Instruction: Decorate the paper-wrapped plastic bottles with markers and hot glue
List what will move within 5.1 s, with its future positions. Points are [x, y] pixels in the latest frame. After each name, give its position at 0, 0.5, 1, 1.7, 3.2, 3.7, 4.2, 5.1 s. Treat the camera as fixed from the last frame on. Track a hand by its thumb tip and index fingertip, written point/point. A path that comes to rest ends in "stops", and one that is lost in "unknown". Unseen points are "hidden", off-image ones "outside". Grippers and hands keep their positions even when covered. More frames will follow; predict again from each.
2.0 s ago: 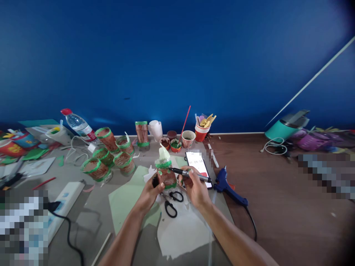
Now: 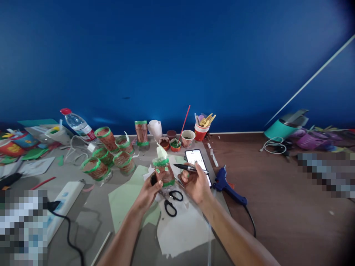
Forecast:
brown paper-wrapped bottle with green trim and eyes: [164, 172] [165, 173] [165, 173] [165, 173] [154, 165] hidden hidden [148, 162]
thick black and white marker: [190, 169] [190, 170] [189, 173] [190, 171] [174, 188] stops
black marker cap: [154, 179] [154, 179] [154, 179] [154, 179] [149, 176] hidden hidden [141, 173]
left hand: [163, 181]/[166, 174] [164, 181]/[166, 176] [164, 181]/[165, 174] [164, 181]/[167, 174] [159, 173]/[156, 168] unknown
right hand: [195, 162]/[186, 166] [194, 161]/[186, 168] [188, 171]/[183, 168] [187, 169]/[184, 167] [169, 189]/[165, 174] stops

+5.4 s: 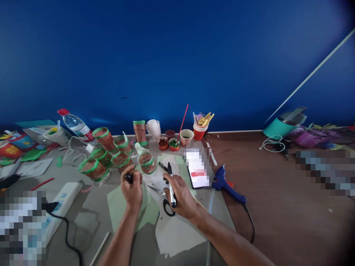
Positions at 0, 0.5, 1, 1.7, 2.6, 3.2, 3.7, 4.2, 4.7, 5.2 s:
thick black and white marker: [171, 186] [175, 191] [172, 200] [167, 202] [167, 200] [169, 199] [170, 201] [171, 202] [173, 203] [178, 180]
black marker cap: [129, 178] [150, 178] [155, 177] [154, 176] [158, 178] [160, 181] [161, 181] [161, 181] [163, 181] [177, 162]
left hand: [137, 171]/[133, 167] [144, 173]/[154, 173] [153, 176]/[156, 173] [152, 174]/[154, 172] [157, 178]/[159, 175] [159, 183]/[163, 183] [162, 185]/[165, 185] [163, 185]/[166, 186] [164, 186]/[166, 189] [147, 177]/[151, 182]
right hand: [167, 189]/[162, 176] [171, 197]/[171, 179] [170, 206]/[164, 188] [167, 212]/[163, 202] [165, 206]/[160, 198] [164, 203]/[157, 192] [164, 202]/[158, 185] [164, 201]/[159, 185] [165, 200]/[160, 186] [174, 182]/[171, 166]

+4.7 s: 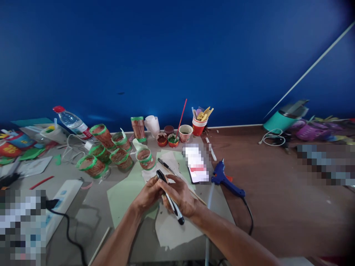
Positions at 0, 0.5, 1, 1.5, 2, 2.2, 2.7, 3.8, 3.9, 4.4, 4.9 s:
brown paper-wrapped bottle with green trim and eyes: [145, 158] [145, 158] [145, 158] [145, 158] [145, 158] [145, 158] [143, 157] [143, 157] [143, 157] [160, 161] [160, 161]
thick black and white marker: [170, 197] [176, 175] [175, 169] [176, 167] [174, 167] [148, 164] stops
black marker cap: [161, 177] [176, 158] [178, 155] [178, 154] [177, 153] [150, 151] stops
thin black pen: [166, 166] [166, 166] [166, 166] [166, 166] [166, 166] [166, 166] [166, 166] [169, 169] [171, 161] [174, 161] [176, 163]
left hand: [162, 181]/[165, 184] [146, 172]/[149, 177] [128, 169]/[127, 167] [142, 166]/[134, 160] [148, 167]/[139, 158] stops
right hand: [164, 195]/[158, 181] [173, 178]/[170, 161] [176, 179]/[170, 160] [179, 176]/[172, 157] [179, 175]/[175, 154] [178, 171]/[175, 154] [171, 177]/[169, 174] [176, 173]/[172, 163] [177, 170]/[173, 161] [177, 168]/[173, 166] [176, 168]/[175, 171]

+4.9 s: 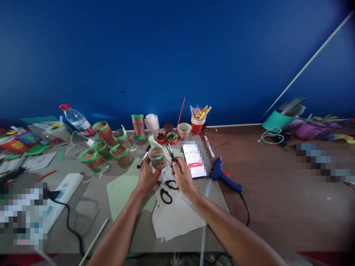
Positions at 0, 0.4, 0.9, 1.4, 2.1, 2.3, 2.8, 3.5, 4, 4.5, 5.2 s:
thin black pen: [172, 156] [169, 159] [158, 173] [158, 182] [160, 185] [160, 186] [156, 183] [178, 165] [175, 164] [180, 164] [177, 186]
right hand: [173, 162]/[172, 165] [172, 165]/[168, 165] [163, 176]/[157, 175] [159, 177]/[157, 186] [158, 179]/[155, 183] [158, 179]/[157, 182] [157, 177]/[153, 189] [179, 157]/[176, 148] [174, 163]/[167, 159] [179, 162]/[174, 155] [170, 176]/[167, 167]

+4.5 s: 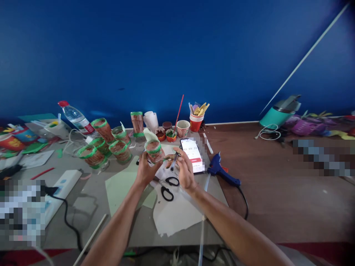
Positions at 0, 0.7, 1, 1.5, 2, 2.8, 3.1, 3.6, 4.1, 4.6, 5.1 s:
thin black pen: [179, 156] [176, 175] [173, 177] stops
right hand: [178, 156]/[173, 149] [169, 169]/[166, 160] [166, 172]/[159, 169] stops

